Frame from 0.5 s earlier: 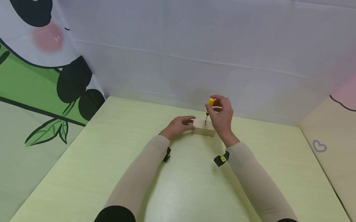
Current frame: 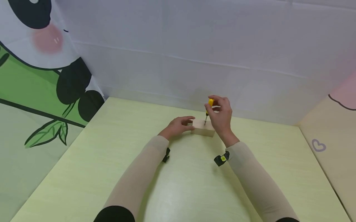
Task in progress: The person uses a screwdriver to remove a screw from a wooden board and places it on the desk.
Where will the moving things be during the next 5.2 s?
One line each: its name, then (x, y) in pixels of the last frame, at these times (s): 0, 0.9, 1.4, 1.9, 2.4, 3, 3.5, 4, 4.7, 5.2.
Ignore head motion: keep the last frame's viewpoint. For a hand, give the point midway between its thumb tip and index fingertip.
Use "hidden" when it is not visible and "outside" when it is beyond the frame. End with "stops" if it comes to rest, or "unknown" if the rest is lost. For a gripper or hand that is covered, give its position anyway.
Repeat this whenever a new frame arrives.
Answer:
yellow-handled screwdriver: (208, 110) (209, 111) (209, 110) (209, 109) (211, 108) (213, 109) (214, 106) (218, 108) (233, 115) (242, 122)
right hand: (202, 100) (204, 101) (204, 102) (205, 102) (207, 101) (209, 101) (210, 98) (215, 97) (230, 101) (238, 108)

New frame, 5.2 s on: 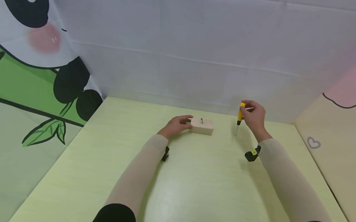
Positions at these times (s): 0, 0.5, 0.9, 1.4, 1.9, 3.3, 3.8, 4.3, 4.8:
yellow-handled screwdriver: (240, 118) (242, 127) (242, 130) (241, 132) (241, 135) (244, 134) stops
left hand: (188, 121) (189, 120) (189, 120) (189, 120) (188, 120) (195, 116) (199, 118) stops
right hand: (236, 104) (235, 114) (235, 119) (233, 122) (233, 125) (235, 125) (235, 124) (215, 120) (206, 124)

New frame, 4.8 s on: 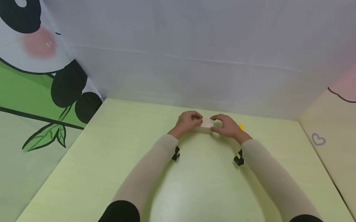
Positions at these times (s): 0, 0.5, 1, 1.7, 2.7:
small dark screw: (202, 120) (203, 120) (200, 115) (185, 113) (175, 121)
left hand: (197, 119) (198, 118) (196, 113) (180, 112) (169, 121)

